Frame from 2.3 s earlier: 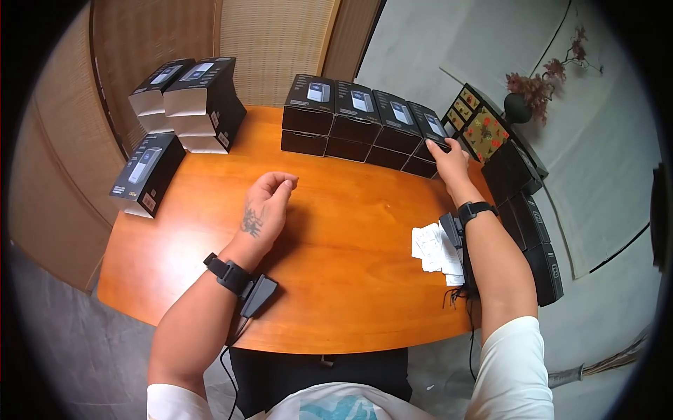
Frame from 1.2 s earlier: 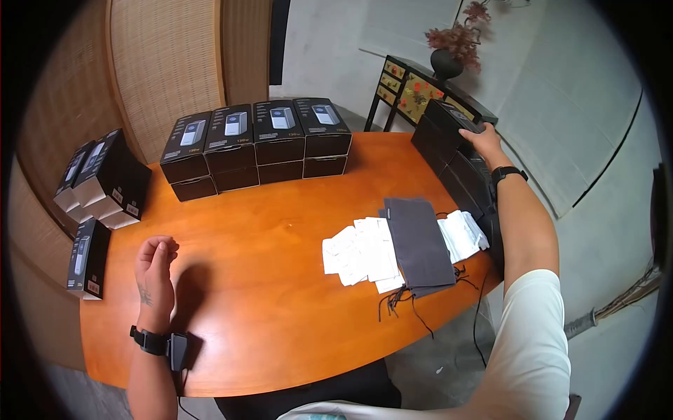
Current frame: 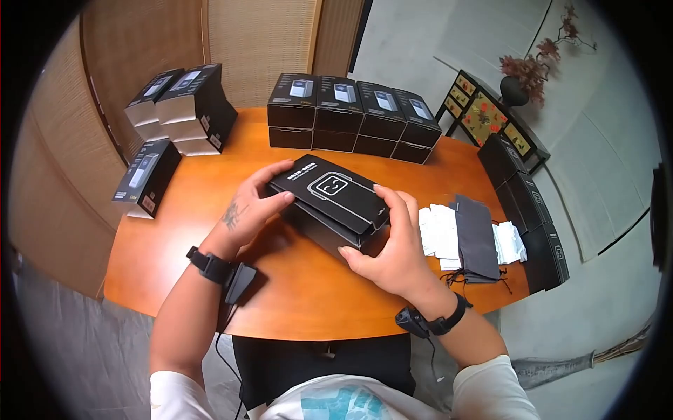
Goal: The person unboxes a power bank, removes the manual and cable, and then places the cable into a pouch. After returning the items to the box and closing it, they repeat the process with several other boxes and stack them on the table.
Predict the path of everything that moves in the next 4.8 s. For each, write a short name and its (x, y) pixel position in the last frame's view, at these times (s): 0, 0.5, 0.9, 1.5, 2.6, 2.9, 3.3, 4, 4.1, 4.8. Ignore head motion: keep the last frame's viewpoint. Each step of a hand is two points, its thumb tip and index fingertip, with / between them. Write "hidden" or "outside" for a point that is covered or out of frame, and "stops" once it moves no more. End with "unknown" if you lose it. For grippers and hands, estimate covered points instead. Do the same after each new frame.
black box with smiling robot drawing: (331, 202) (323, 237) (316, 241) (309, 251) (319, 269) stops
small white paper slip: (428, 229) (428, 229) (428, 229) (428, 229) (419, 228) (417, 228) (389, 223) (317, 280) stops
left hand: (291, 197)/(294, 167) (288, 186)/(290, 187) (282, 179)/(296, 185) (291, 182)/(301, 188) (287, 220)/(299, 183) (287, 220)/(302, 199) stops
right hand: (347, 250)/(381, 186) (342, 284)/(398, 208) (324, 270)/(310, 217) (318, 273)/(328, 231) (427, 241)/(422, 216) (424, 244)/(420, 219) (393, 217)/(389, 202) (319, 280)/(312, 259) (316, 282)/(310, 256) (455, 255)/(445, 245)

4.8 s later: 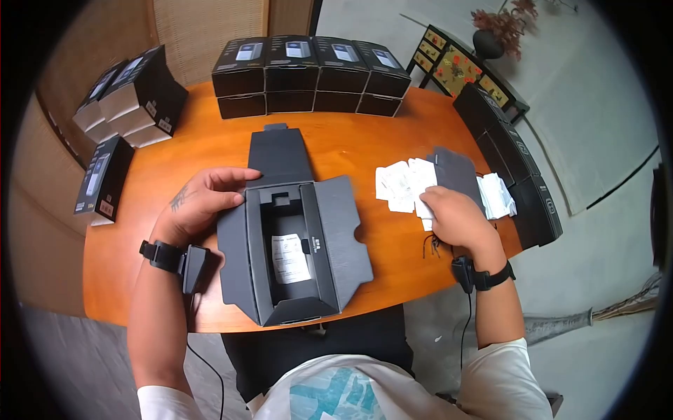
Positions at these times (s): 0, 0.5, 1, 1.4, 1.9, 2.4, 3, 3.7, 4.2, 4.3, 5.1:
white folded manual: (424, 187) (429, 190) (277, 236) (273, 250) (289, 249) (300, 241) (305, 254) stops
gray drawstring pouch: (457, 181) (457, 181) (457, 181) (457, 181) (457, 181) (457, 181) (459, 192) (462, 130) (461, 191) (462, 194) (320, 188)
left hand: (243, 200)/(258, 175) (242, 201)/(258, 175) (242, 201)/(259, 176) (245, 199)/(260, 177) (242, 203)/(258, 177) (244, 202)/(258, 175) (251, 185)/(257, 169) (226, 159)/(230, 156) (229, 159)/(232, 157) (228, 159)/(233, 156) (252, 204)/(251, 188)
right hand: (440, 214)/(427, 203) (443, 193)/(438, 189) (300, 280)/(299, 278) (292, 310)/(287, 279) (301, 330)/(298, 284) (308, 321)/(306, 281) (477, 227)/(474, 221) (519, 113)/(523, 110) (478, 214)/(478, 206) (476, 224)/(475, 220) (295, 271)/(296, 262)

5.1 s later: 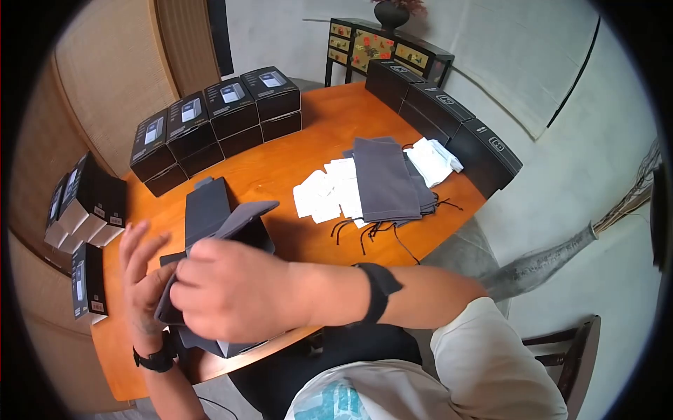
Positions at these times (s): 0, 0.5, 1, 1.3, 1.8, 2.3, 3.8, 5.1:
gray drawstring pouch: (219, 239) (241, 234) (151, 222) (168, 238) (176, 239) (175, 258) (206, 281) (208, 169)
cable in white wrapper: (433, 161) (433, 161) (424, 153) (431, 157) (329, 92) (224, 215) (208, 206) hidden
left hand: (178, 271)/(170, 260) (220, 290)/(214, 226) (93, 223)/(108, 203) (107, 217)/(130, 203) (137, 228)/(132, 193) (170, 264)/(146, 193) (181, 242)/(190, 231) (171, 57)/(220, 75)
right hand: (211, 316)/(208, 309) (267, 301)/(260, 292) (427, 168)/(424, 163) (434, 179)/(431, 166) (348, 103)/(342, 81) (223, 193)/(221, 173) (229, 193)/(224, 189) (242, 190)/(205, 151)

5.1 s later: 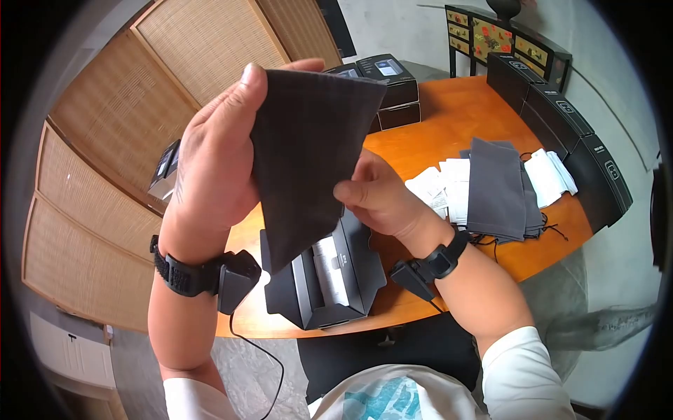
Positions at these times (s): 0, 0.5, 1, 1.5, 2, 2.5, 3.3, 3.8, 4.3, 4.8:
gray drawstring pouch: (310, 157) (301, 157) (298, 162) (299, 177) (273, 210) (289, 200) (289, 225) (306, 234) (314, 241) (322, 247)
left hand: (249, 66)/(312, 73) (219, 64)/(300, 60) (214, 81)/(289, 67) (281, 172)/(287, 163) (238, 176)/(246, 171) (276, 213)/(273, 193) (280, 237)/(284, 223) (289, 268)/(289, 250) (327, 293)/(320, 276) (322, 290)/(324, 276)
right hand: (334, 187)/(307, 142) (345, 179)/(308, 153) (317, 190)/(301, 171) (323, 170)/(310, 160) (311, 196)/(307, 192) (307, 211)/(298, 177) (332, 170)/(300, 189) (332, 220)/(305, 203) (337, 216)/(322, 204) (338, 196)/(349, 188)

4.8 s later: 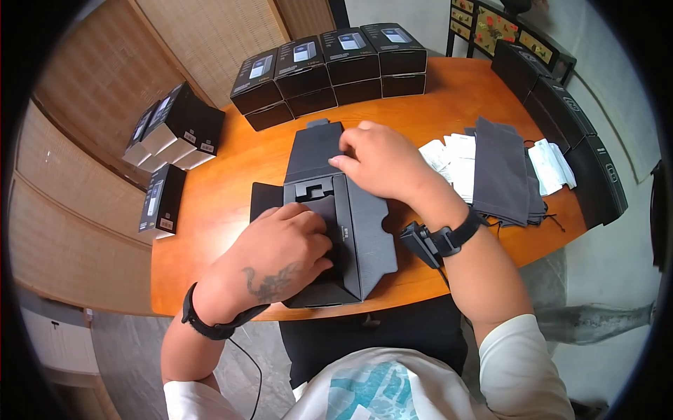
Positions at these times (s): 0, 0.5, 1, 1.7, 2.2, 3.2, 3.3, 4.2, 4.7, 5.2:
black box with smiling robot drawing: (324, 239) (324, 242) (323, 240) (329, 222) (318, 225) (321, 223) (321, 222) (304, 216) (307, 213) (312, 201)
black printed power bank sleeve: (162, 199) (162, 199) (162, 199) (162, 199) (162, 199) (162, 199) (162, 199) (167, 196) (192, 210) (222, 215)
gray drawstring pouch: (321, 217) (313, 239) hidden hidden hidden hidden hidden hidden hidden hidden
left hand: (319, 267)/(321, 251) (236, 203)/(242, 188) (297, 188)/(277, 158) (262, 193)/(274, 189) (282, 191)/(290, 171) (285, 194)/(292, 174) (287, 195)/(293, 173) (151, 222)/(151, 203) (186, 215)/(181, 213) (181, 196)/(185, 198)
right hand: (338, 160)/(349, 152) (311, 152)/(306, 158) (327, 195)/(323, 155) (328, 173)/(323, 157) (335, 283)/(298, 246) (345, 288)/(335, 277) (339, 298)/(335, 280) (347, 252)/(312, 202) (346, 252)/(328, 193) (344, 244)/(336, 181)

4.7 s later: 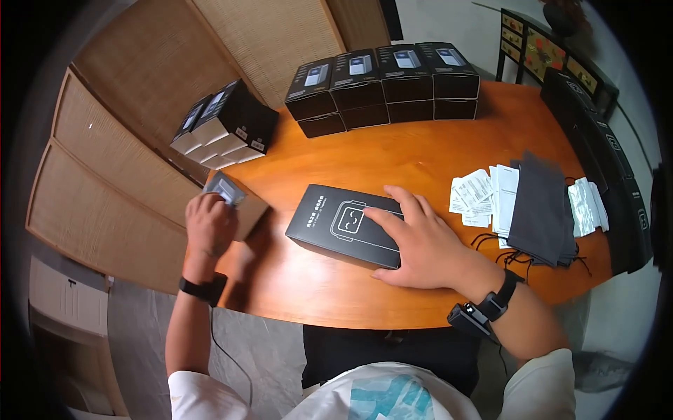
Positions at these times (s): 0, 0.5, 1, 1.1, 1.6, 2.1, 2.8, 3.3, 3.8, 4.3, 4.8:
black box with smiling robot drawing: (349, 227) (357, 215) (387, 192) (389, 191) (387, 198) (340, 205) hidden hidden hidden (297, 86) (305, 82)
black printed power bank sleeve: (236, 205) (264, 213) (304, 180) (303, 180) (327, 188) (343, 199) (317, 225) (306, 215) (302, 212) (290, 67) (297, 63)
left hand: (230, 210)/(225, 207) (226, 190)/(230, 192) (264, 164)/(270, 157) (264, 164)/(268, 157) (273, 171)/(280, 161) (294, 175)/(306, 166) (280, 171)/(296, 176) (275, 169)/(284, 169) (266, 169)/(274, 166) (259, 164)/(271, 162) (271, 164)/(282, 165)
right hand: (381, 270)/(372, 211) (380, 262)/(382, 200) (407, 232)/(407, 171) (413, 232)/(410, 172) (415, 239)/(400, 178) (346, 255)/(346, 164) (339, 280)/(311, 245) (312, 278)/(294, 217) (298, 243)/(306, 194) (294, 57)/(297, 64) (288, 66)/(306, 47)

